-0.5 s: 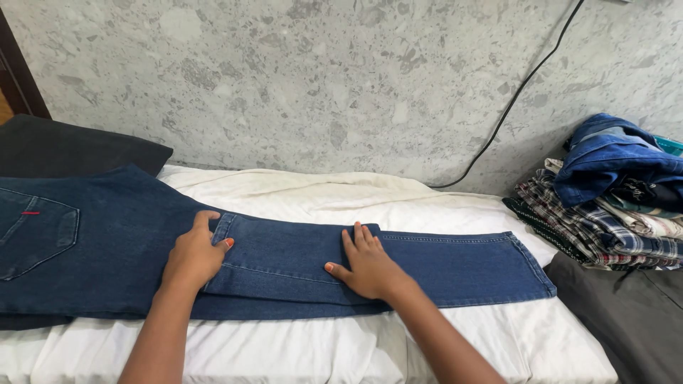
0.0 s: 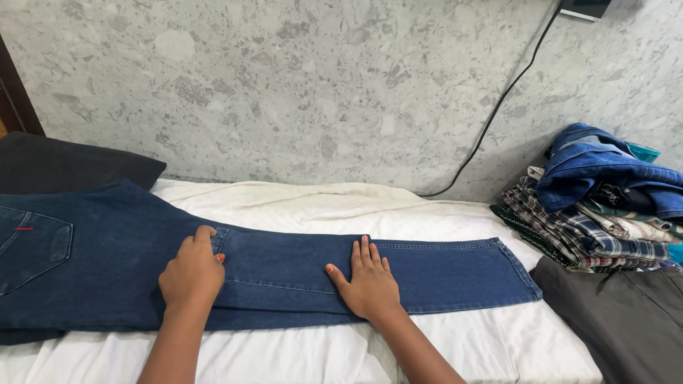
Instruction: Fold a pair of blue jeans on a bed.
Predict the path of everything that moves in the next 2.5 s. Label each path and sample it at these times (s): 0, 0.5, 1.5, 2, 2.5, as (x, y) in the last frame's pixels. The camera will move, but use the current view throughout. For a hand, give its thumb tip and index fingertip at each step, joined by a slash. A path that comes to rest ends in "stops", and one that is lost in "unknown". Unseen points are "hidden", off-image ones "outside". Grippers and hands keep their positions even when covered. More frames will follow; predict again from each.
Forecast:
left hand: (218, 258)/(208, 234) (216, 258)/(206, 238) (217, 246)/(205, 251) (217, 255)/(206, 257) (218, 253)/(208, 255)

